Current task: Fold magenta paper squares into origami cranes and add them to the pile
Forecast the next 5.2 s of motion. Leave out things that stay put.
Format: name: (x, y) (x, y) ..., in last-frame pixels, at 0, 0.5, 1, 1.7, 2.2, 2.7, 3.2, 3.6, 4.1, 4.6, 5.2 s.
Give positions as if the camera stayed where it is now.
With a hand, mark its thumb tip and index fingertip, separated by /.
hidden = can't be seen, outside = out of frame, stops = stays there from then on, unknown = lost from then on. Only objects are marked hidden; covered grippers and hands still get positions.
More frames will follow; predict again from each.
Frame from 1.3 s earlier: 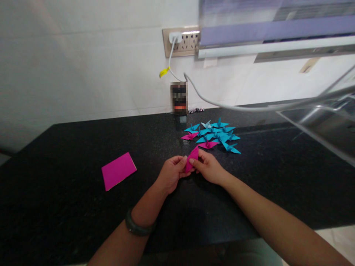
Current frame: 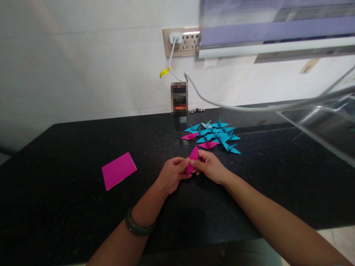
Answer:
partly folded magenta paper crane: (192, 160) (191, 160) (190, 163) (194, 163) (188, 158) (186, 160) (186, 162) (185, 160) (187, 162) (185, 162) (184, 162)

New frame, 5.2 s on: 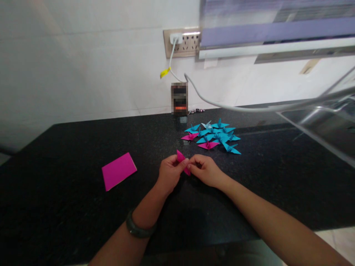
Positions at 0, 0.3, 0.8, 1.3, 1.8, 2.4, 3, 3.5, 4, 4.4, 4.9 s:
partly folded magenta paper crane: (184, 163) (185, 160) (188, 158) (188, 159) (188, 158) stops
right hand: (189, 165)/(190, 169) (190, 162)/(192, 168) (191, 159)/(191, 164) (192, 159)/(192, 163) (192, 158)/(191, 158) (192, 159)/(193, 161) (193, 161)/(193, 164) (193, 159)/(192, 162) (191, 161)/(189, 165) stops

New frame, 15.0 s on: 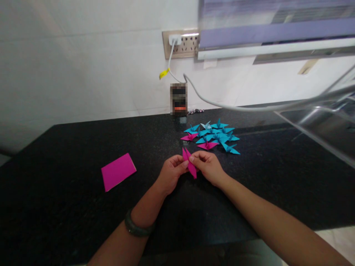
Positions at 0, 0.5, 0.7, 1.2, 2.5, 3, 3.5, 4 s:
right hand: (190, 158)/(190, 162) (189, 158)/(190, 162) (189, 158)/(191, 162) (189, 158)/(191, 162) (191, 160)/(193, 163) (190, 160)/(193, 165) stops

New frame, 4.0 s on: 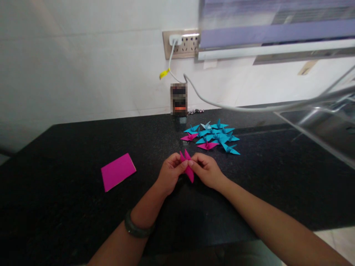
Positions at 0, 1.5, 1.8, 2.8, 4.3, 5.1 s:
partly folded magenta paper crane: (187, 166) (192, 172) (193, 171) (193, 176) (191, 170) (192, 169)
left hand: (189, 162)/(187, 163) (195, 168)/(192, 174) (197, 169)/(193, 172) (196, 172)/(191, 174) (195, 166)/(193, 169) (195, 167)/(190, 171)
right hand: (189, 162)/(192, 168) (188, 162)/(191, 171) (190, 159)/(196, 172) (187, 164)/(193, 167) (191, 160)/(193, 161) (197, 148)/(194, 159)

